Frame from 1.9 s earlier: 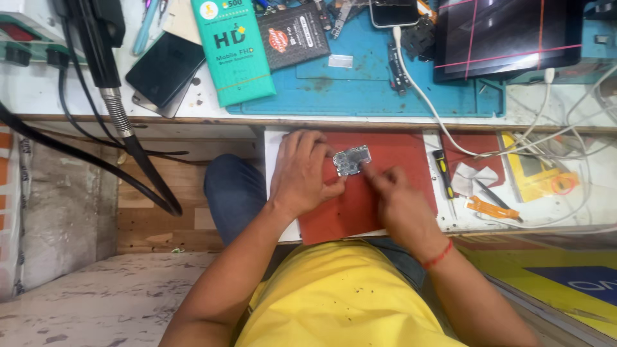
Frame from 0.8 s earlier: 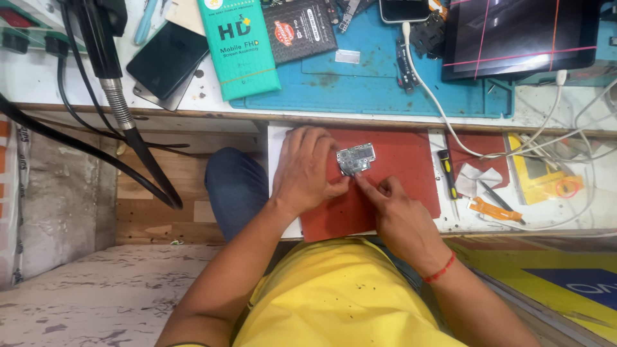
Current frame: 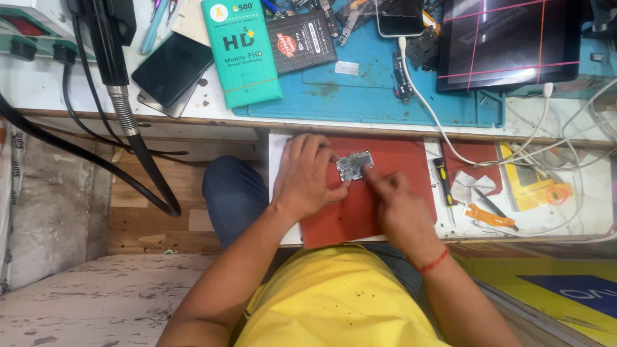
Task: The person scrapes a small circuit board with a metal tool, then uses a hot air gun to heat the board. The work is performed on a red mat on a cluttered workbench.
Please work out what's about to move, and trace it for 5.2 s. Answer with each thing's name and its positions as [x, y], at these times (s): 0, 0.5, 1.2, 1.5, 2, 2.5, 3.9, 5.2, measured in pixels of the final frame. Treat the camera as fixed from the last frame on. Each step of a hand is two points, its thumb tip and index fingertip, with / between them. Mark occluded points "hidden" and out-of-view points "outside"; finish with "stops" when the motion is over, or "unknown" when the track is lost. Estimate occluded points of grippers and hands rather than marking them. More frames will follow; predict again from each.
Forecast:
small gray scraping tool: [365, 171] [370, 157] [372, 154] [366, 166] [364, 170] [360, 171] [373, 155] [361, 169]
right hand: [383, 199]/[365, 171] [391, 191]/[374, 160] [392, 189]/[376, 160] [389, 195]/[370, 165] [386, 197]/[367, 165] [383, 200]/[363, 171] [390, 190]/[375, 160] [383, 203]/[365, 169]

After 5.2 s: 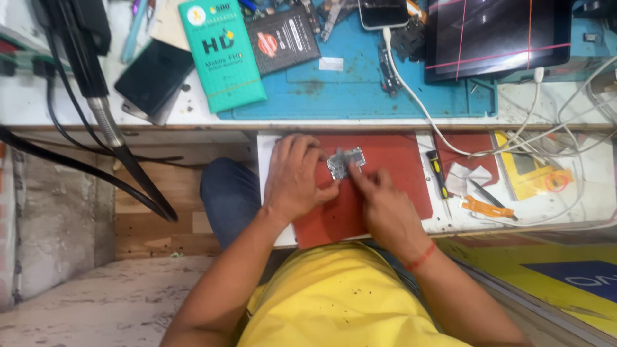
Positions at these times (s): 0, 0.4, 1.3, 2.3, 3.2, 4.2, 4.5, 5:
small gray scraping tool: [350, 167] [359, 167] [344, 169] [346, 172] [344, 174] [361, 158] [367, 155] [358, 154]
right hand: [374, 200]/[355, 167] [376, 194]/[362, 162] [369, 196]/[347, 166] [373, 199]/[349, 170] [375, 205]/[348, 175] [381, 189]/[359, 164] [385, 191]/[366, 163] [378, 192]/[358, 164]

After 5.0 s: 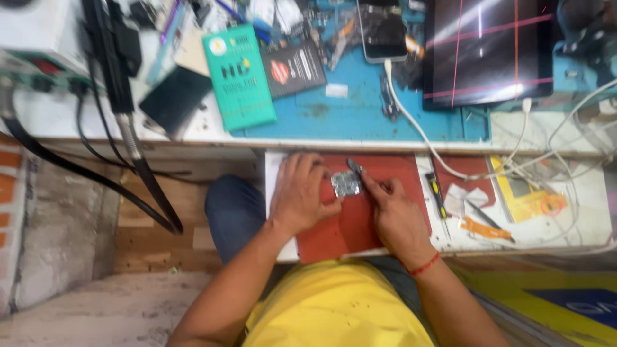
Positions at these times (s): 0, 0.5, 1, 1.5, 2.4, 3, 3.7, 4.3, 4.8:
small gray scraping tool: [359, 172] [343, 189] [343, 192] [342, 189] [347, 184] [359, 177] [351, 181] [344, 190] [347, 186]
right hand: [378, 208]/[358, 181] [369, 217]/[346, 189] [374, 214]/[351, 186] [375, 213]/[351, 186] [370, 206]/[349, 181] [379, 205]/[361, 179] [373, 204]/[356, 178] [373, 211]/[353, 186] [374, 207]/[354, 179]

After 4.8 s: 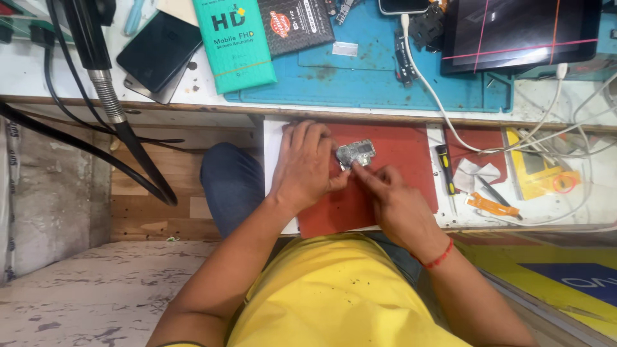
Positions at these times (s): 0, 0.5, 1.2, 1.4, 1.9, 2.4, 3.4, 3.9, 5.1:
small gray scraping tool: [353, 163] [361, 170] [355, 166] [361, 164] [353, 168] [352, 165] [370, 150] [368, 145] [370, 163]
right hand: [382, 186]/[361, 156] [391, 197]/[368, 163] [385, 191]/[365, 160] [384, 189]/[364, 159] [384, 191]/[362, 162] [379, 188]/[356, 159] [388, 183]/[371, 153] stops

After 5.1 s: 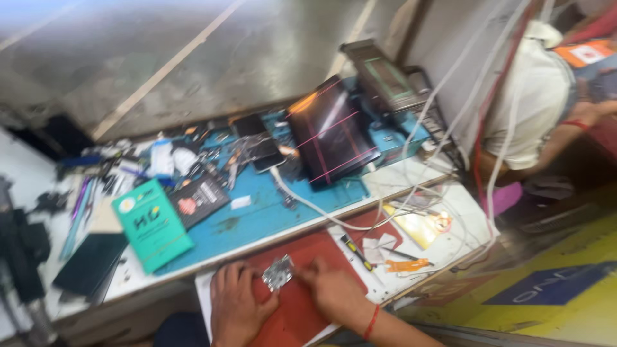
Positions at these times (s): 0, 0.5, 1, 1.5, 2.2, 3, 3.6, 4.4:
small gray scraping tool: [292, 270] [283, 265] [288, 264] [289, 265] [283, 283] [285, 284] [293, 257] [292, 271]
right hand: [313, 284]/[292, 267] [309, 283]/[288, 263] [314, 284]/[293, 264] [316, 286]/[295, 266] [311, 301]/[284, 283] [318, 297]/[288, 279] [321, 281]/[299, 260] [320, 292]/[295, 271]

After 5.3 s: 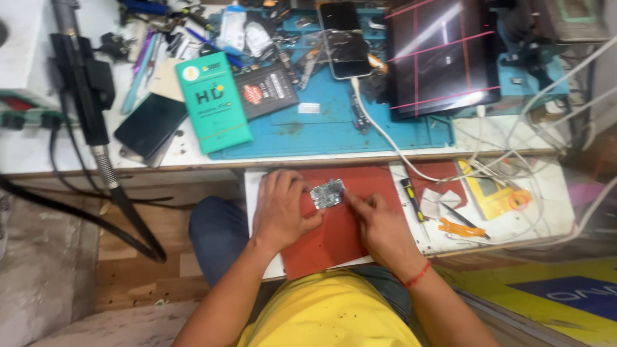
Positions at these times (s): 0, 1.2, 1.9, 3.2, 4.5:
small gray scraping tool: [341, 192] [339, 193] [335, 195] [338, 180] [324, 200]
right hand: [364, 218]/[347, 196] [361, 216]/[340, 191] [358, 218]/[336, 193] [359, 210]/[340, 183] [356, 222]/[331, 198]

